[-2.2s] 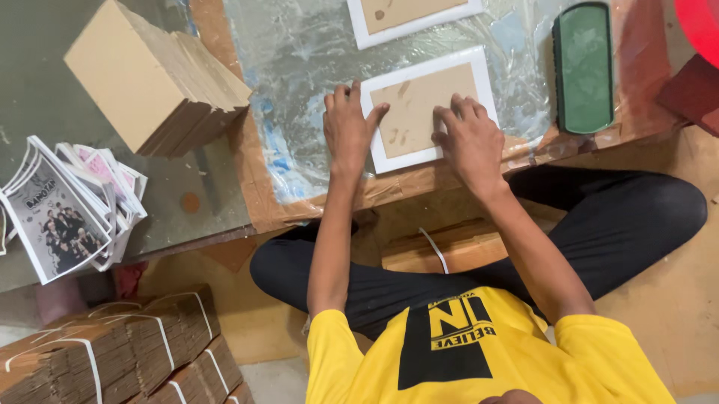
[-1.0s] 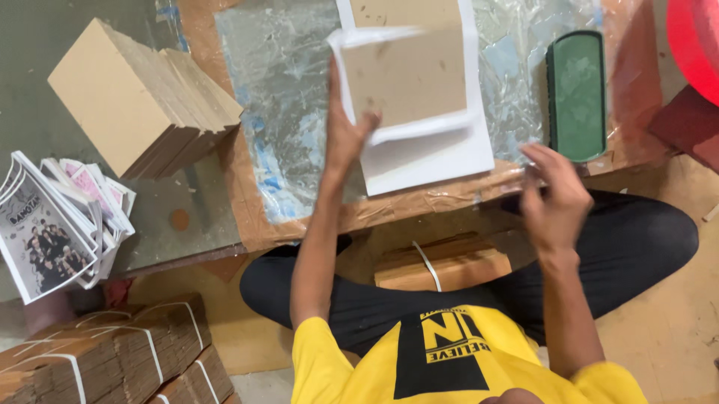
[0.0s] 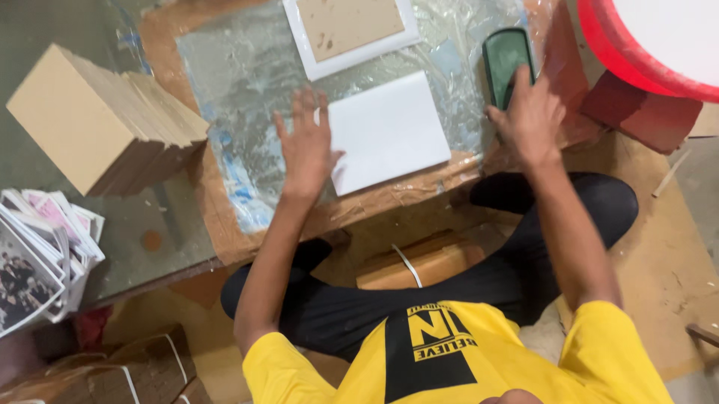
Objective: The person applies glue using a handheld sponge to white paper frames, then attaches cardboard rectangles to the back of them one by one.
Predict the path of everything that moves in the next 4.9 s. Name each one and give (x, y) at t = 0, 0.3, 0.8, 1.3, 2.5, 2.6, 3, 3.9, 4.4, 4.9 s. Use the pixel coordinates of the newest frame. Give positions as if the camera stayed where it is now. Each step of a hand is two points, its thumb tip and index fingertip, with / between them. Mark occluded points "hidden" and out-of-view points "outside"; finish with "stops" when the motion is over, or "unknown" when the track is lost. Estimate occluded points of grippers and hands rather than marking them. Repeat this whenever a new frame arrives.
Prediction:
green glue brush: (510, 74) (540, 57) (448, 92) (518, 104) (549, 81) stops
left hand: (336, 148)/(309, 87) (350, 175)/(331, 120) (346, 176)/(326, 127) (372, 160)/(374, 132) unknown
right hand: (491, 107)/(523, 66) (508, 84)/(543, 49) (433, 120)/(450, 75) (499, 116)/(526, 73) (451, 144)/(456, 121) (433, 156)/(436, 136) (434, 153)/(439, 130) (404, 154)/(407, 126) (397, 168)/(389, 138) (395, 169)/(387, 139)

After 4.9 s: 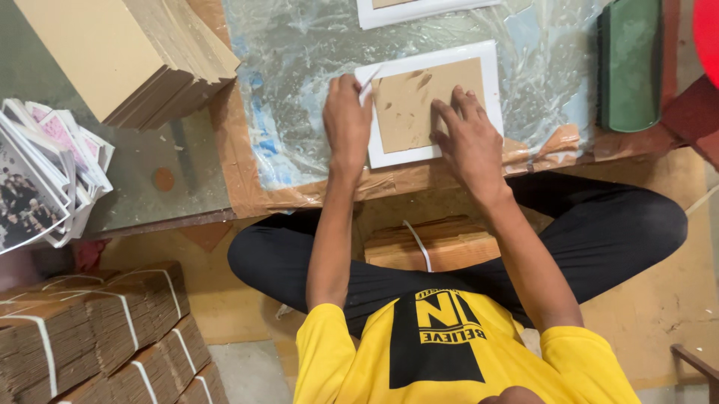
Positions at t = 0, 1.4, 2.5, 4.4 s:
brown cardboard rectangle: (430, 105) outside stops
white paper sheet: (430, 104) outside stops
white paper sheet: hidden (433, 87) (421, 127) (443, 99)
left hand: (370, 94)/(357, 86) (352, 24)/outside (378, 116)/(350, 89) (387, 137)/(382, 89)
right hand: (435, 138)/(436, 103) (519, 117)/(530, 85) (488, 115)/(493, 103) unknown

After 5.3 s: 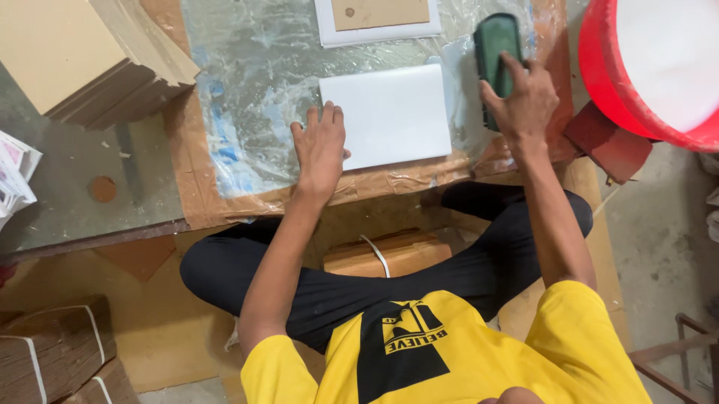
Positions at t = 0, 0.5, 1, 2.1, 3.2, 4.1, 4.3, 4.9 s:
green glue brush: (499, 67) (528, 67) (507, 82) (349, 110) hidden (536, 76) stops
left hand: (344, 152)/(335, 107) (351, 153)/(342, 106) (354, 151)/(344, 103) (473, 137)/(481, 115) (3, 167)/outside (364, 158)/(380, 133) (365, 158)/(379, 131) (364, 144)/(379, 124)
right hand: (483, 89)/(500, 59) (523, 89)/(542, 61) (490, 91)/(520, 57) (326, 125)/(354, 80) (469, 137)/(471, 123) (441, 131)/(445, 106) (438, 125)/(441, 99) (441, 119)/(440, 93)

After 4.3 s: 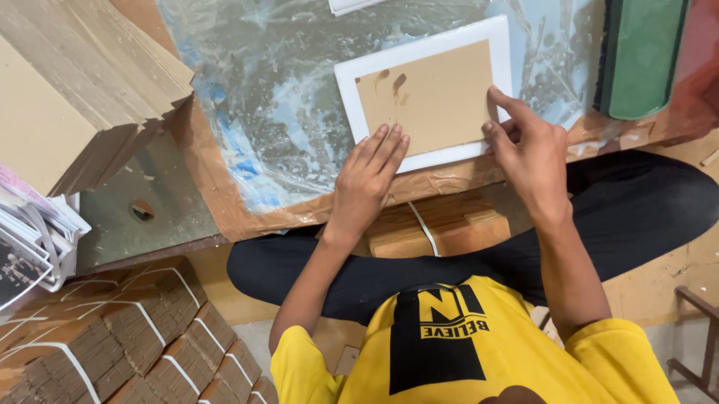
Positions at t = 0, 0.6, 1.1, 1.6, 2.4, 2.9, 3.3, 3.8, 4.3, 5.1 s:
brown cardboard rectangle: (427, 101) (429, 99) (419, 89) (425, 84) (431, 85) (432, 79) (431, 99) (449, 117) (441, 110) (444, 123)
white paper sheet: (426, 99) (426, 99) (426, 99) (426, 99) (426, 99) (426, 99) (426, 99) (449, 116) (439, 111) (450, 130)
left hand: (389, 163)/(406, 133) (388, 147)/(406, 124) (383, 122)/(395, 108) (382, 123)/(394, 110) (395, 145)/(405, 116) (398, 143)/(407, 111) (396, 150)/(406, 127) (373, 117)/(349, 78) (369, 115)/(344, 70) (394, 126)/(350, 83)
right hand: (489, 122)/(497, 83) (496, 106)/(497, 70) (488, 84)/(490, 72) (492, 86)/(496, 53) (490, 106)/(502, 60) (490, 109)/(504, 60) (494, 113)/(506, 70) (526, 104)/(529, 89) (532, 79)/(540, 61) (628, 225)/(648, 202)

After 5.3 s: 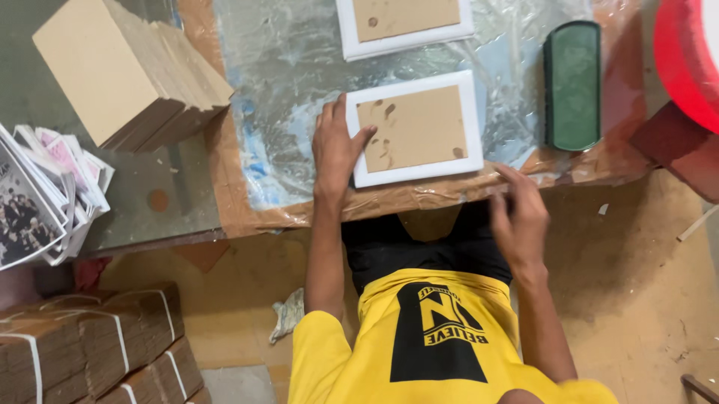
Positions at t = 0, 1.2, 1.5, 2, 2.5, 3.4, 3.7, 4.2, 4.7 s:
green glue brush: (574, 86) (574, 86) (574, 86) (574, 86) (574, 86) (574, 86) (569, 87) (437, 105) (564, 119)
brown cardboard rectangle: (412, 129) (408, 149) (420, 143) (414, 143) (427, 132) (406, 15) (415, 38) stops
white paper sheet: (413, 129) (406, 129) (406, 129) (408, 129) (424, 122) (405, 15) (417, 45) stops
left hand: (372, 130)/(341, 93) (372, 136)/(347, 132) (374, 131)/(343, 106) (357, 126)/(344, 119) (393, 149)/(369, 95) (372, 31)/(348, 0) (387, 134)/(367, 70) (373, 164)/(367, 107) (446, 159)/(451, 130)
right hand: (495, 190)/(499, 165) (435, 155)/(432, 132) (439, 164)/(436, 140) (435, 167)/(432, 142) (467, 143)/(482, 109) (448, 11)/outside (538, 79)/(578, 37) (426, 131)/(444, 75) (551, 126)/(587, 91)

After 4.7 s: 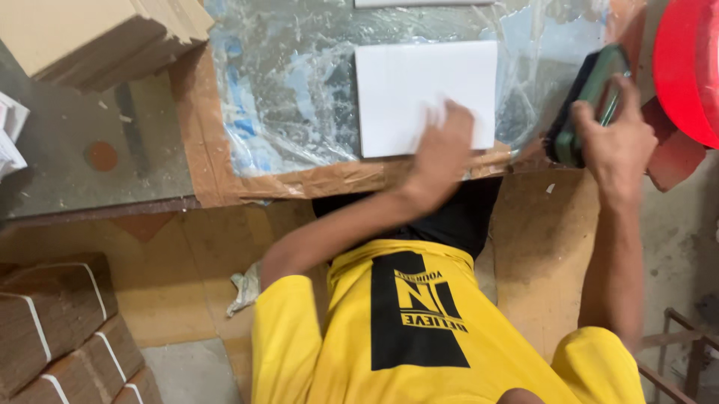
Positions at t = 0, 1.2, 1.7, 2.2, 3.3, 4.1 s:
green glue brush: (589, 105) (584, 62) stops
brown cardboard rectangle: hidden hidden outside hidden (426, 103) (432, 115)
left hand: (453, 137)/(463, 103) (129, 6)/(56, 4) (121, 48)/(110, 7) (32, 134)/(2, 118) (391, 155)/(408, 133) (389, 106)/(365, 66)
right hand: (573, 111)/(618, 76) (542, 110)/(566, 86) (509, 135)/(521, 109) (513, 134)/(518, 112) (471, 129)/(477, 103) (437, 139)/(442, 104)

